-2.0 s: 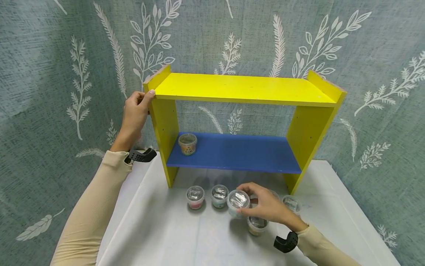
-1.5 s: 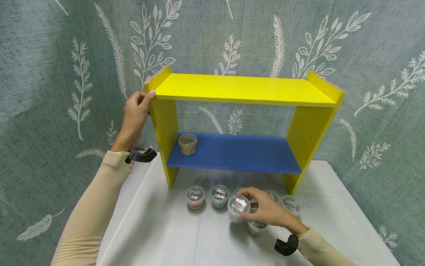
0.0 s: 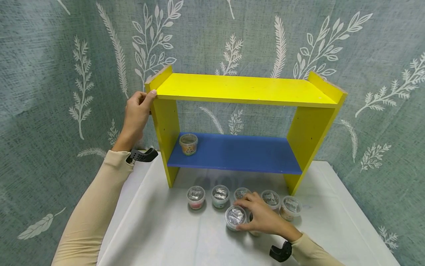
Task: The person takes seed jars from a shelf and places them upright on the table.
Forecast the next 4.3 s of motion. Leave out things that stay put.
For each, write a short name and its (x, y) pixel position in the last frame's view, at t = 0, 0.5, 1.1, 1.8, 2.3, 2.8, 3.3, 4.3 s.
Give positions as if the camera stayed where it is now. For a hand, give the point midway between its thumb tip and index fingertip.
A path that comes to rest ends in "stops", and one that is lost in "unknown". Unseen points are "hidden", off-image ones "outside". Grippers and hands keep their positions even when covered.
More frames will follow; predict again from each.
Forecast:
right hand: (229, 215) (228, 214) (226, 201) (217, 184) (207, 170) (200, 158) (194, 148) (185, 140)

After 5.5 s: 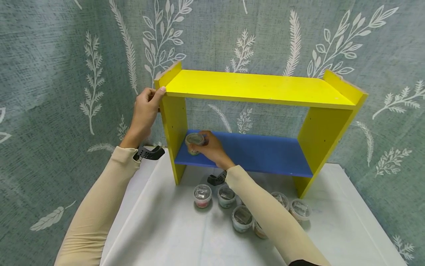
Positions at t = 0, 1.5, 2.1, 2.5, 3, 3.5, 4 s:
clear lidded seed jar with yellow-orange label: (195, 143) (201, 155) (201, 162) (204, 167) (209, 173) (213, 179) (216, 186)
right hand: (190, 139) (196, 151) (196, 157) (199, 162) (204, 168) (208, 175) (210, 182)

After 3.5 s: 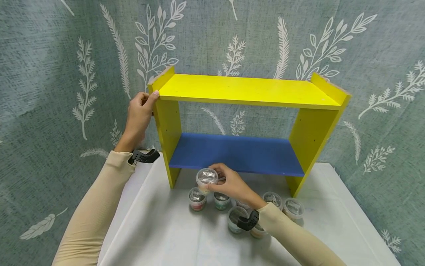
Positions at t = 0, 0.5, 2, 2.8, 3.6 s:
clear lidded seed jar with yellow-orange label: (207, 180) (210, 188) (214, 206) (213, 214) (214, 215)
right hand: (202, 177) (205, 183) (208, 204) (207, 212) (208, 212)

